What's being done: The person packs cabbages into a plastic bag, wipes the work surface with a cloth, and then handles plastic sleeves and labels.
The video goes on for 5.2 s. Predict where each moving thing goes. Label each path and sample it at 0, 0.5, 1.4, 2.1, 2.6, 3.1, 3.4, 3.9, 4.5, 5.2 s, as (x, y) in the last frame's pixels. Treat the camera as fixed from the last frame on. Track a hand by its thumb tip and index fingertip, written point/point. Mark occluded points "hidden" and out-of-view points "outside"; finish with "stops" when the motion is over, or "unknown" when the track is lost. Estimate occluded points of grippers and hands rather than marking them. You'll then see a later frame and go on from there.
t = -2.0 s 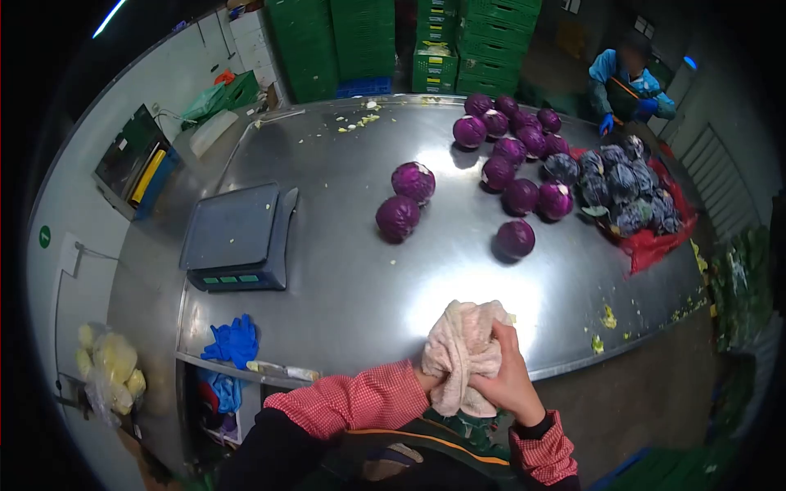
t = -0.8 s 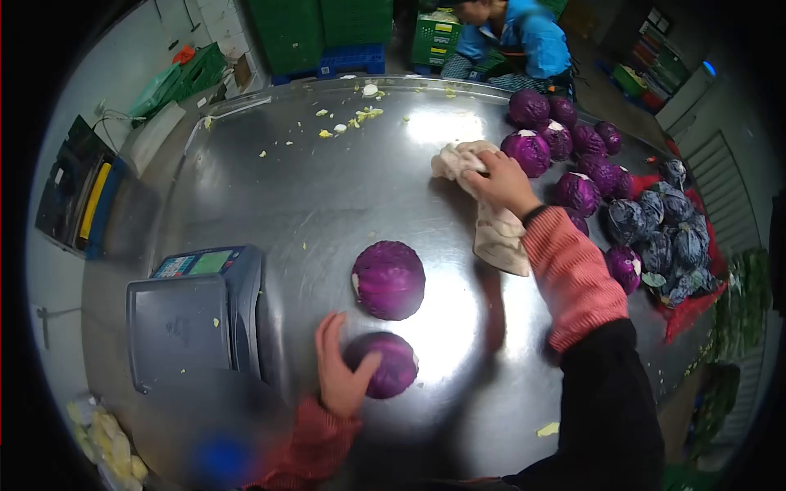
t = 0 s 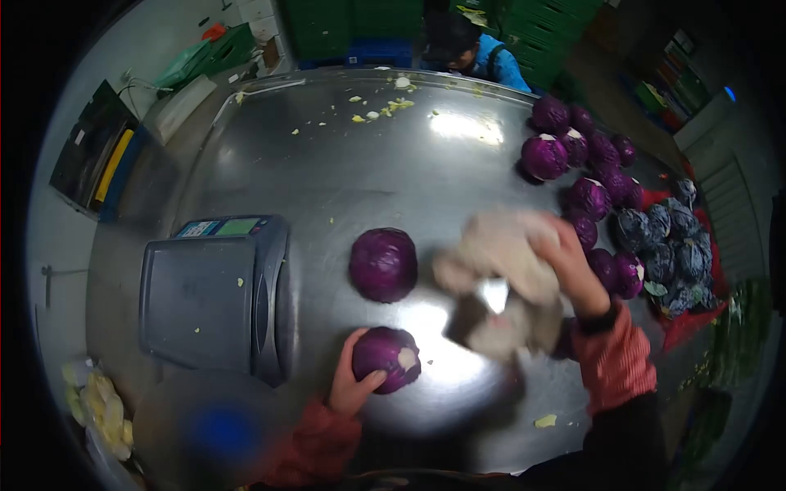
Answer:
pale pink cloth: (504, 276) (447, 256) (375, 230) (402, 437) (398, 419) (642, 397) (623, 407) (681, 373) (609, 390) (691, 378)
purple cabbage with white stem: (387, 358) (331, 338) (555, 267) stops
left hand: (389, 374)/(367, 331) (311, 352)/(306, 322) (412, 351)/(397, 310) (334, 410)/(332, 404) (411, 444)/(417, 438) (507, 451)/(507, 445) (572, 459)/(572, 446) (565, 457)/(574, 441) (565, 458)/(569, 446) (560, 456)/(563, 443)
right hand: (527, 241)/(514, 223) (443, 292)/(446, 268) (374, 199)/(380, 176) (422, 468)/(406, 453) (399, 452)/(392, 435) (652, 393)/(659, 386) (600, 436)/(604, 424) (684, 381)/(688, 376) (588, 421)/(588, 415) (684, 392)/(689, 373)

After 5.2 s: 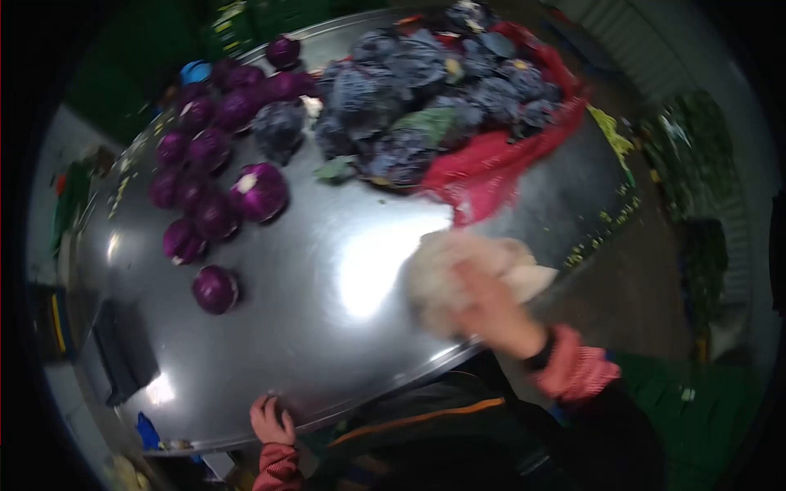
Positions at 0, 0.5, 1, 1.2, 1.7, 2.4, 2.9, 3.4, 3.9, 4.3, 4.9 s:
pale pink cloth: (464, 276) (500, 273) (631, 176) (600, 188) (458, 292) (648, 166) (595, 197) (615, 173) (649, 171) (614, 213) (672, 209)
left hand: (285, 415)/(273, 399) (269, 418)/(248, 410) (465, 368)/(448, 357) (495, 366)/(482, 357) (489, 372)/(478, 366) (520, 336)/(512, 334) (531, 329)/(523, 326) (541, 314)/(527, 319) (524, 334)/(521, 335) (510, 334)/(505, 338) (568, 292)/(564, 294)
right hand: (449, 310)/(453, 269) (493, 305)/(479, 292) (636, 167)/(632, 155) (618, 194)/(608, 174) (461, 309)/(444, 303) (652, 162)/(648, 155) (598, 209)/(591, 203) (626, 185)/(617, 169) (651, 181)/(650, 180) (618, 221)/(614, 216) (666, 209)/(663, 204)

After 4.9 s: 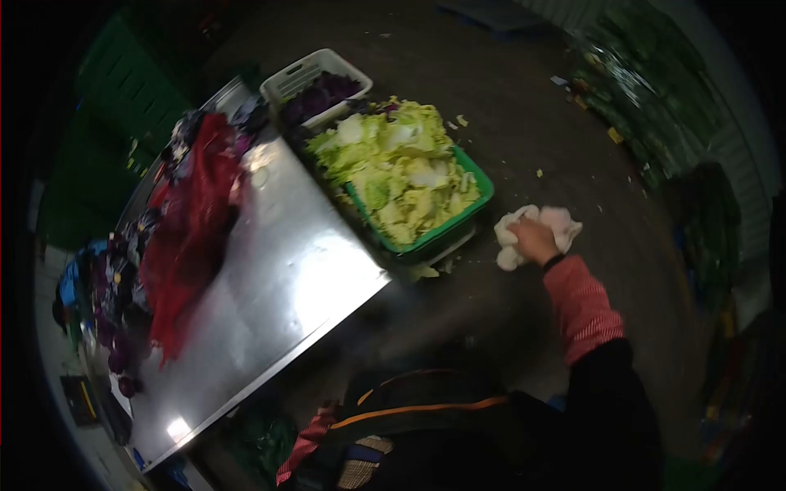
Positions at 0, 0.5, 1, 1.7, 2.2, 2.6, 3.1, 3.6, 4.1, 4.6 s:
pale pink cloth: (536, 233) hidden hidden (531, 45) (494, 34) (419, 9) (317, 19) (236, 57) (167, 110) hidden
left hand: (334, 395)/(334, 396) (452, 277)/(447, 276) (536, 137)/(529, 139) (471, 98)/(470, 102) (418, 51)/(417, 56) (399, 53)/(402, 56) (327, 60)/(332, 62) (247, 85)/(250, 86) (199, 125)/(201, 128) (104, 198)/(98, 204)
right hand: (514, 241)/(509, 231) (565, 351)/(567, 348) (605, 205)/(604, 209) (528, 40)/(530, 41) (501, 36)/(504, 39) (411, 6)/(413, 7) (316, 15)/(317, 16) (254, 49)/(257, 50) (163, 108)/(164, 109) (150, 151)/(152, 151)

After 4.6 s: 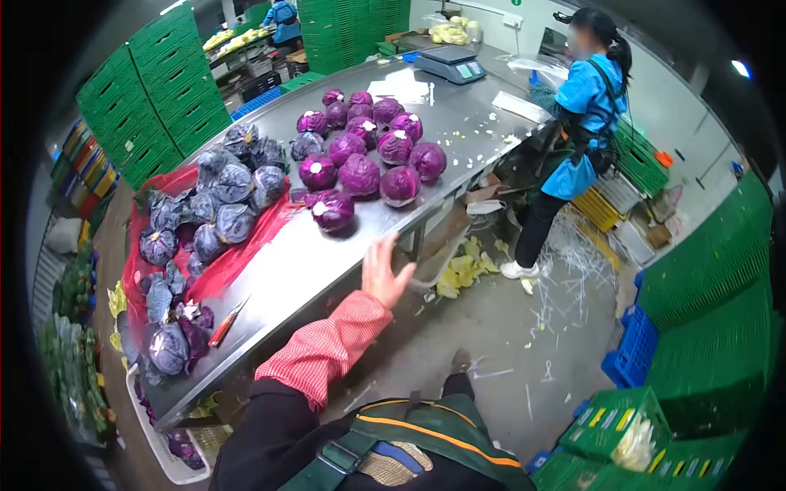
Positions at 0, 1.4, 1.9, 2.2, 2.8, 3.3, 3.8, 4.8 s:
pale pink cloth: hidden (446, 115) (503, 119) (488, 126) (463, 120) (424, 102) (459, 128) (473, 86)
round purple cabbage: (427, 161) (404, 118) (395, 128) (395, 128) (395, 128) (395, 128) (386, 117) (388, 112)
round purple cabbage: (399, 185) (394, 134) (384, 139) stops
left hand: (410, 267)/(393, 233) (408, 138)/(397, 111) (454, 148)/(436, 135) (448, 144)/(431, 136) (431, 136)/(415, 131) (406, 122)/(385, 119) (387, 113)/(378, 115) (464, 134)/(464, 136)
right hand: (502, 453)/(504, 454) (443, 102)/(437, 101) (501, 110)/(508, 105) (491, 130)/(481, 124) (453, 117)/(448, 122) (416, 96)/(411, 93) (462, 143)/(451, 142) (472, 78)/(468, 78)

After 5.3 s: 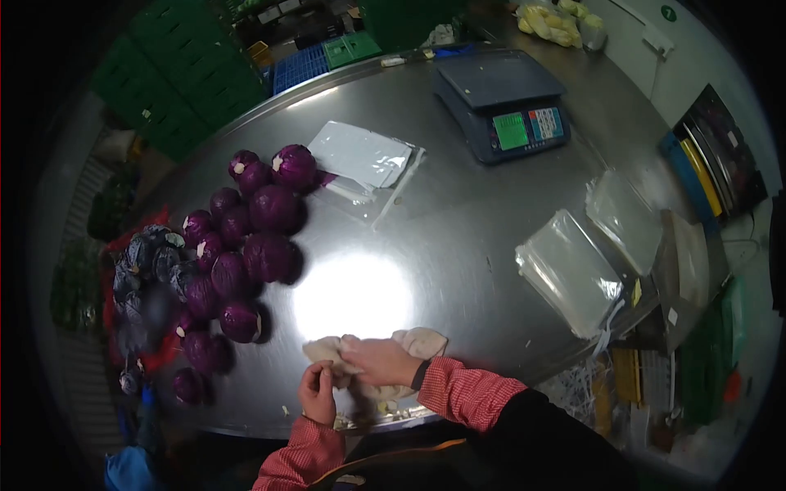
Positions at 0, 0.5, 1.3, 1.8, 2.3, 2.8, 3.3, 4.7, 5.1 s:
pale pink cloth: (375, 362) (518, 320) (270, 395) (263, 413) (276, 408) (283, 405) (265, 462) (274, 411) (280, 468)
left hand: (325, 370)/(329, 365) (313, 409)/(318, 403) (247, 444)/(239, 434) (259, 408)/(245, 379) (273, 425)/(264, 409) (267, 405)/(277, 394) (272, 477)/(259, 460) (259, 403)/(266, 392) (268, 474)/(265, 462)
right hand: (356, 373)/(349, 355) (523, 334)/(539, 321) (276, 411)/(284, 395) (268, 415)/(249, 390) (293, 414)/(297, 407) (288, 399)/(294, 389) (278, 469)/(263, 457) (269, 402)/(278, 391) (282, 470)/(278, 458)

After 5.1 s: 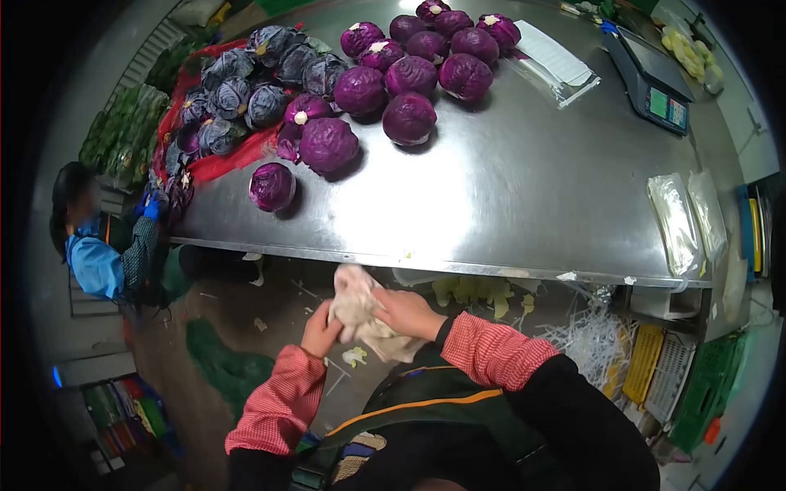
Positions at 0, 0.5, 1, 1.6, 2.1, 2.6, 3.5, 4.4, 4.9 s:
pale pink cloth: (366, 313) (396, 247) (390, 247) (361, 242) (315, 288) (336, 287) (331, 239) (439, 235) (329, 238)
left hand: (338, 322)/(340, 305) (357, 255)/(352, 237) (363, 242)/(360, 235) (340, 227)/(337, 230) (287, 280)/(290, 268) (311, 303)/(303, 287) (305, 236)/(303, 234) (352, 318)/(340, 293) (264, 264)/(244, 245)
right hand: (375, 314)/(375, 296) (417, 222)/(414, 207) (397, 245)/(408, 231) (364, 221)/(375, 214) (322, 273)/(322, 258) (362, 285)/(352, 263) (338, 228)/(342, 223) (458, 230)/(457, 199) (333, 245)/(329, 220)

